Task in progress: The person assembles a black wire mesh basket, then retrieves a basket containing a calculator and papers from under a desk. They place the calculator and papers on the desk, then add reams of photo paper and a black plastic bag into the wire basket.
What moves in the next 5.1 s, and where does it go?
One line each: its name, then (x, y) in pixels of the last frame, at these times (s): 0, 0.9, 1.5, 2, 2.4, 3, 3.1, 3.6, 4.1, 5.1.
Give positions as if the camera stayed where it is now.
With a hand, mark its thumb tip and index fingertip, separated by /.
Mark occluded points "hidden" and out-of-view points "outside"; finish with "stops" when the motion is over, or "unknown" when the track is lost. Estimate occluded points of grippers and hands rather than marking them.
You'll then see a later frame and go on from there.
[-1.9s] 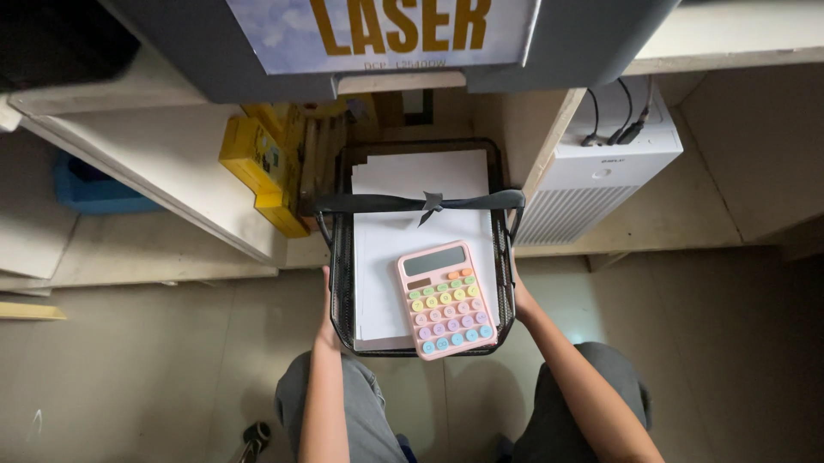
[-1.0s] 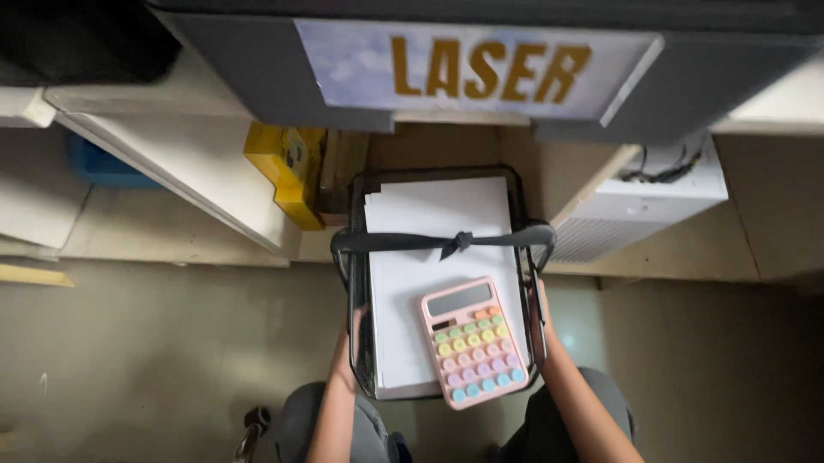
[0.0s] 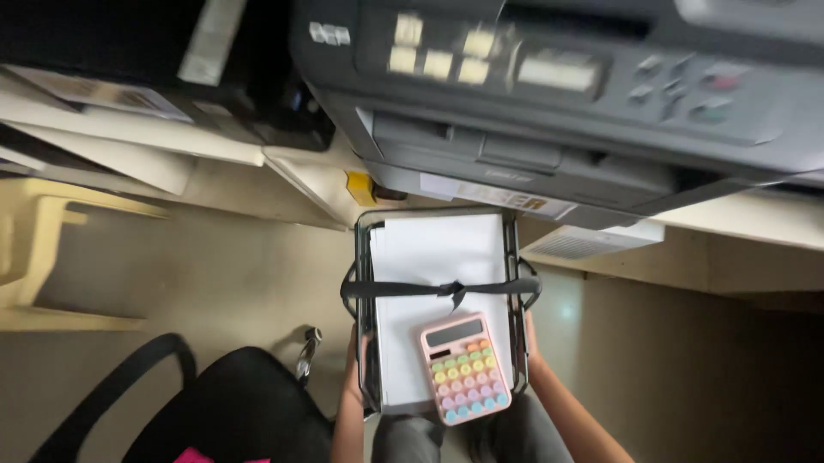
black wire mesh tiered tray with ribbon handle: (440, 309) outside outside outside outside outside outside outside outside outside
pink calculator with pastel keys: (463, 368) (463, 368) (463, 368) (463, 368) (463, 368) (463, 368) (463, 368) (463, 368) outside outside
left hand: (366, 331)/(369, 318) (478, 456)/(493, 450) outside outside outside outside outside outside outside outside
right hand: (524, 307)/(497, 308) outside outside outside outside outside outside outside outside outside

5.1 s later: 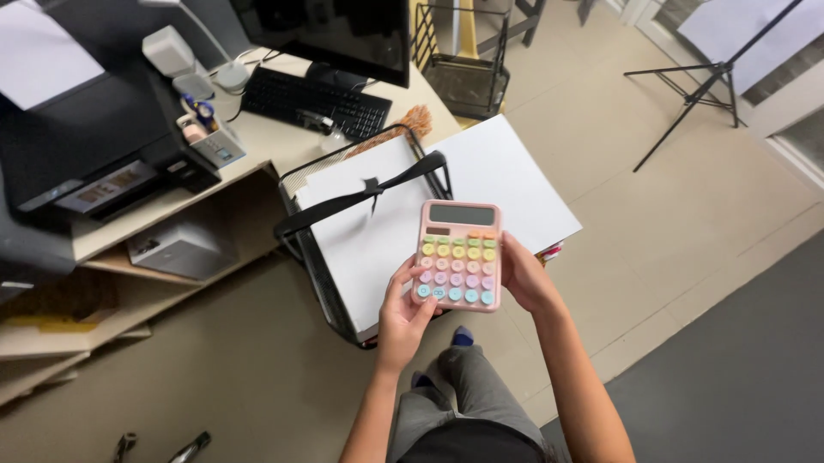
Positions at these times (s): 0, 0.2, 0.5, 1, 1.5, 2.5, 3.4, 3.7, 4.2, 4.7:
pink calculator with pastel keys: (458, 256) (499, 236) (518, 159) (462, 114) (434, 146) (444, 127) stops
stack of white paper sheets: (368, 234) (368, 234) (368, 234) (368, 234) (368, 234) (368, 234) (394, 230) (392, 227) (421, 297) (424, 243)
left hand: (432, 298)/(422, 268) (466, 249)/(468, 222) (498, 138)/(498, 122) (443, 122)/(438, 115) (428, 134)/(407, 120) (470, 169)/(464, 155) (384, 276)/(353, 281) (370, 278)/(350, 267) (386, 358)/(372, 328) (387, 328)/(351, 292)
right hand: (508, 234)/(480, 235) (558, 194)/(532, 192) (576, 121)/(560, 124) (494, 85)/(489, 83) (453, 137)/(449, 131) (491, 183)/(476, 170) (444, 307)/(439, 246) (449, 312)/(439, 247) (478, 269)/(469, 255) (497, 255)/(502, 247)

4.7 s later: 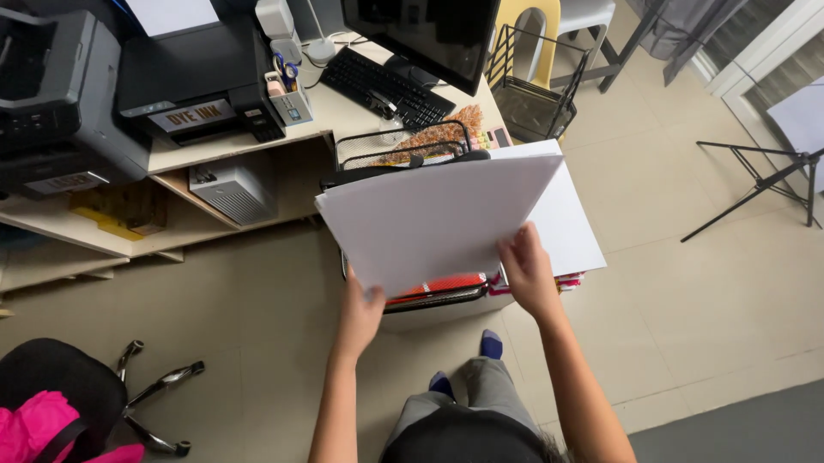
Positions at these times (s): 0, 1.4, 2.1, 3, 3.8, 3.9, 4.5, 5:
stack of white paper sheets: (438, 225) (573, 189) (536, 201) stops
red satin photo paper pack: (438, 286) (438, 286) (438, 286) (438, 286) (410, 222) (411, 223) (409, 243) (454, 302)
left hand: (381, 286)/(360, 245) (557, 225)/(540, 210) (527, 240)/(498, 226) (484, 291)/(482, 290) (379, 300)/(366, 290) (375, 298)/(365, 289) (363, 307)/(359, 300) (418, 358)/(425, 351)
right hand: (500, 248)/(506, 241) (631, 203)/(640, 208) (586, 215)/(588, 199) (504, 292)/(499, 284) (461, 285)/(474, 273) (465, 285)/(475, 267) (477, 286)/(474, 287) (515, 311)/(504, 289)

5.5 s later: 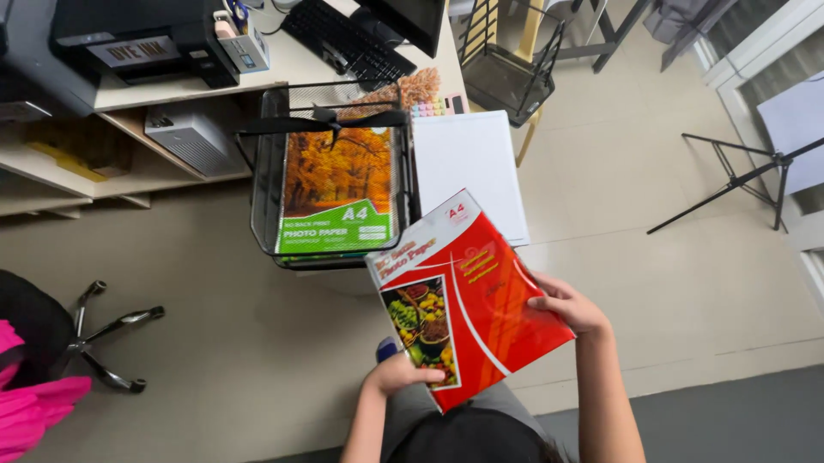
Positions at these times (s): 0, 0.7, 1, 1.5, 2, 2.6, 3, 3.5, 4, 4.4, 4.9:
red satin photo paper pack: (466, 298) (461, 181) (460, 175) (463, 186) (463, 186) (463, 186) (463, 186) (463, 186) (463, 186) (463, 186) hidden
green and orange A4 photo paper pack: (337, 186) (337, 186) (337, 186) (337, 186) (324, 202) (330, 210) (332, 256) (354, 316) (458, 306) (480, 218) (459, 175)
left hand: (443, 379)/(453, 349) (430, 215)/(410, 193) (439, 237)/(422, 215) (340, 279)/(337, 269) (307, 285)/(296, 270) (273, 283)/(276, 273) (301, 300)/(302, 282) (306, 369)/(315, 333) (403, 359)/(406, 317) (439, 258)/(426, 233) (440, 234)/(424, 204)
right hand: (533, 303)/(517, 271) (508, 205)/(512, 188) (501, 221)/(507, 197) (405, 281)/(394, 270) (362, 269)/(358, 241) (372, 277)/(360, 261) (378, 324)/(376, 317) (402, 324)/(401, 303) (511, 332)/(508, 307) (529, 237)/(534, 222) (514, 199)/(514, 176)

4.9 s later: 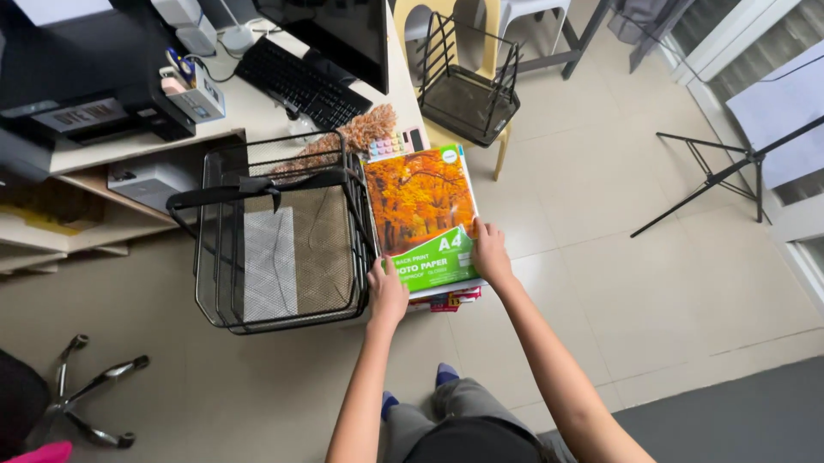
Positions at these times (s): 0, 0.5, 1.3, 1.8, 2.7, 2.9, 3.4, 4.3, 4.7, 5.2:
bunch of brown and white envelopes: (297, 251) (297, 251) (297, 251) (297, 251) (283, 256) (284, 258) (281, 261) (291, 284) (297, 307) (298, 333)
left hand: (404, 286)/(385, 255) (395, 309)/(384, 284) (269, 343)/(246, 326) (261, 337)/(244, 325) (252, 334)/(250, 320) (247, 333)/(251, 321) (236, 334)/(245, 325) (254, 346)/(260, 349) (261, 352)/(262, 343) (273, 369)/(275, 361)
right hand: (479, 243)/(477, 219) (442, 286)/(439, 260) (337, 329)/(348, 303) (339, 321)/(351, 298) (348, 316)/(353, 299) (353, 317)/(352, 302) (355, 299)/(348, 303) (352, 341)/(350, 346) (372, 349)/(368, 354) (345, 354)/(351, 339)

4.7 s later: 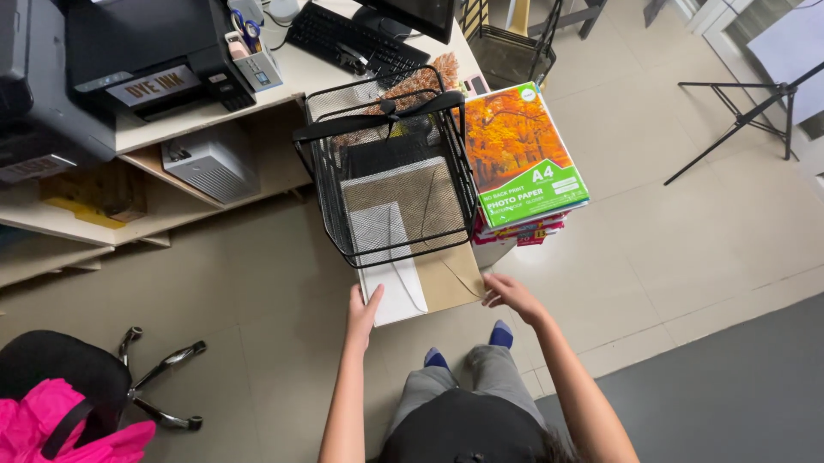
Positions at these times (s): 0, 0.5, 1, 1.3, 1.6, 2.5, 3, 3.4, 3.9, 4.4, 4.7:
bunch of brown and white envelopes: (412, 240) (421, 262) (514, 290) (578, 253) (588, 192) (525, 136) (533, 144) stops
black plastic bag: (389, 154) (389, 154) (389, 154) (389, 154) (389, 154) (389, 154) (389, 154) (389, 154) (415, 194) (424, 250) (462, 279)
left hand: (381, 287)/(373, 283) (397, 301)/(390, 298) (482, 332)/(482, 329) (537, 293)/(533, 288) (546, 225)/(536, 220) (503, 182)/(483, 163) (463, 256)/(467, 250) (402, 277)/(387, 263) (387, 266)/(388, 262) (386, 280)/(393, 274) (442, 311)/(445, 303)
right hand: (487, 276)/(478, 284) (470, 278)/(467, 267) (570, 295)/(564, 281) (639, 276)/(633, 263) (647, 216)/(641, 205) (575, 164)/(583, 146) (519, 238)/(508, 233) (470, 256)/(466, 252) (457, 236)/(455, 235) (482, 275)/(491, 287) (527, 281)/(531, 272)

